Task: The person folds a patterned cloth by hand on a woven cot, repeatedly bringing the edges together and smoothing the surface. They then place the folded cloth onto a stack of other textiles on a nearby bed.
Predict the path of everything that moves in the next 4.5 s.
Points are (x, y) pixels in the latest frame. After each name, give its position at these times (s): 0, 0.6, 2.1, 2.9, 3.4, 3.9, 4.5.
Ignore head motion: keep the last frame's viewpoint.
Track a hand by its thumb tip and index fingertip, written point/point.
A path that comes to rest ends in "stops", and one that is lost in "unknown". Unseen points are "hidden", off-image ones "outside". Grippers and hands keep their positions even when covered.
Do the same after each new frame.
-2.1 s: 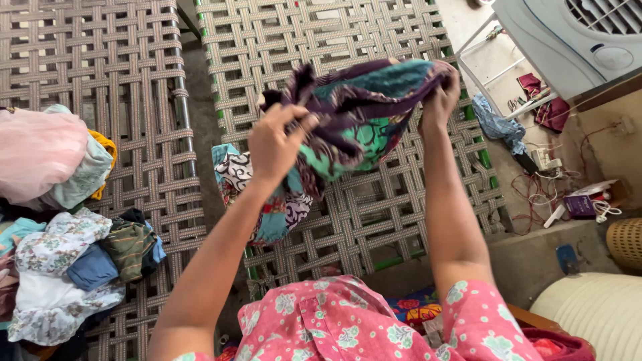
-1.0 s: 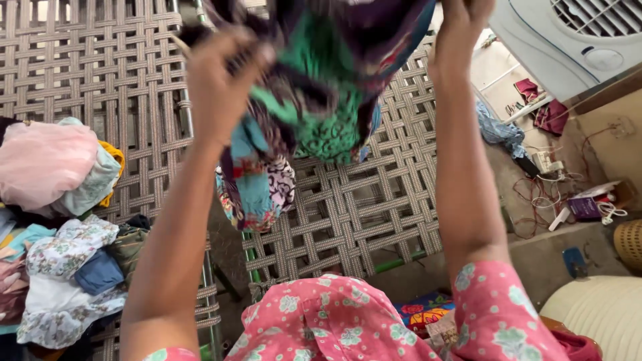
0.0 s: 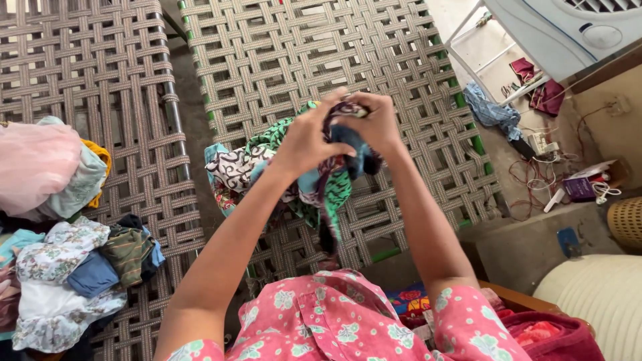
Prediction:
multicolored patterned cloth: (311, 175) (297, 167) (281, 167) (280, 197) (287, 183) (293, 185) (282, 185)
left hand: (352, 145)/(338, 92) (296, 116)/(296, 109) (232, 120)/(229, 116) (298, 165)/(284, 152) (290, 144)/(276, 135) (291, 197)/(289, 182) (271, 177)/(271, 168)
right hand: (340, 117)/(342, 105) (339, 168)/(335, 155) (328, 158)/(325, 153) (307, 160)/(300, 145) (343, 144)/(340, 130) (346, 169)/(335, 159) (332, 167)/(328, 161)

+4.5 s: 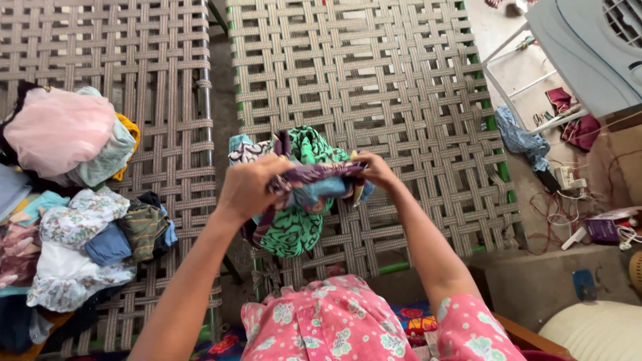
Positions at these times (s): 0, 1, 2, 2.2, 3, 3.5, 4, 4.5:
multicolored patterned cloth: (299, 188) (301, 193) (304, 170) (306, 171) (305, 177) (311, 175) (298, 207) (313, 188)
left hand: (292, 180)/(293, 171) (317, 153)/(306, 142) (271, 124)/(261, 120) (271, 129)/(261, 126) (278, 134)/(268, 129) (313, 163)/(308, 150) (336, 175)/(337, 155) (320, 165)/(322, 161)
right hand: (349, 174)/(346, 166) (315, 156)/(318, 143) (401, 153)/(394, 154) (412, 141)/(399, 142) (382, 188)/(397, 180) (407, 124)/(420, 94) (340, 184)/(330, 154) (388, 158)/(362, 139)

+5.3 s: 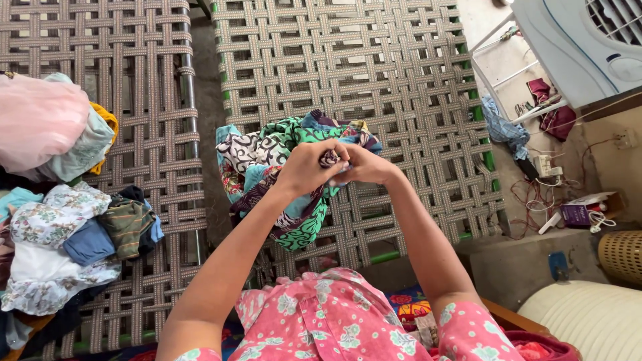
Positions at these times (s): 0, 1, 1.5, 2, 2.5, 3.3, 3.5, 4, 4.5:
left hand: (344, 165)/(343, 157) (339, 164)/(326, 143) (336, 163)/(325, 145) (336, 161)/(326, 146) (328, 157)/(323, 139) (329, 163)/(328, 146) (337, 169)/(339, 155) (338, 156)/(332, 131) (333, 154)/(324, 132)
right hand: (334, 181)/(323, 153) (331, 174)/(330, 152) (333, 173)/(333, 156) (334, 166)/(334, 158) (336, 156)/(337, 142) (341, 150)/(337, 132) (348, 137)/(347, 124) (341, 145)/(338, 136) (342, 146)/(338, 131)

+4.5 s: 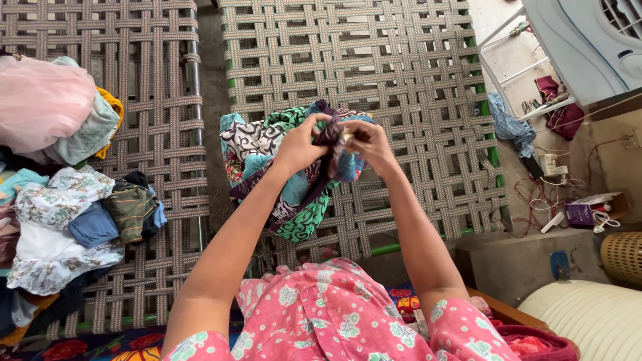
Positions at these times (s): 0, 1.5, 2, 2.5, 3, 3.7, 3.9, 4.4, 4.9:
left hand: (334, 147)/(325, 126) (332, 127)/(330, 128) (336, 135)/(336, 134) (321, 147)/(326, 151) (354, 108)/(362, 113) (315, 95)/(320, 96) (303, 97)/(308, 97) (305, 95)/(308, 93) (338, 153)/(343, 121)
right hand: (343, 140)/(339, 125) (345, 139)/(347, 131) (345, 148)/(340, 133) (371, 170)/(365, 166) (357, 144)/(363, 146) (343, 161)/(320, 130) (336, 160)/(312, 131) (332, 155)/(318, 127) (350, 149)/(350, 114)

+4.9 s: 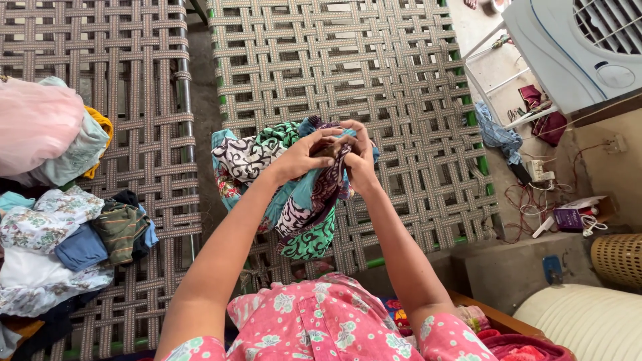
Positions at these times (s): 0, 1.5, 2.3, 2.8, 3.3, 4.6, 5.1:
multicolored patterned cloth: (296, 186) (300, 187) (300, 187) (303, 186) (306, 180) (310, 170) (310, 174)
left hand: (334, 163)/(339, 132) (344, 165)/(336, 142) (345, 152)/(330, 143) (352, 133)/(335, 128) (364, 127)/(348, 113) (371, 120)/(355, 106) (356, 126)/(342, 109)
right hand: (347, 159)/(345, 125) (352, 152)/(352, 121) (327, 163)/(341, 135) (333, 158)/(352, 139) (357, 156)/(357, 145) (352, 167)/(360, 160) (344, 161)/(340, 143)

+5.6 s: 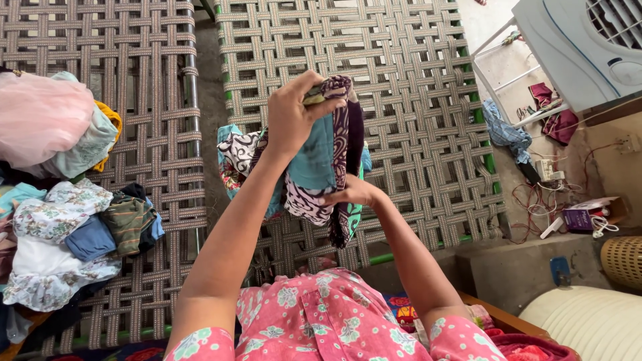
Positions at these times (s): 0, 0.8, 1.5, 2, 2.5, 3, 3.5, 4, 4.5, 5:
multicolored patterned cloth: (311, 163) (294, 142) (291, 151) (294, 146) (284, 142) (275, 137) (279, 136) (295, 135) (315, 141) (314, 173)
left hand: (345, 101)/(329, 93) (283, 42)/(268, 46) (261, 55)/(245, 62) (264, 51)/(247, 56) (211, 34)/(199, 50) (145, 39)/(143, 63) (119, 47)/(125, 70) (217, 69)/(205, 74) (284, 97)/(276, 87) (354, 136)/(346, 122)
right hand: (323, 203)/(317, 180) (337, 183)/(329, 184) (369, 209)/(372, 199) (376, 209)/(370, 187) (371, 197)/(381, 185) (393, 170)/(401, 175) (427, 140)/(429, 143) (417, 113)/(426, 119) (430, 91)/(452, 77) (337, 152)/(343, 126)

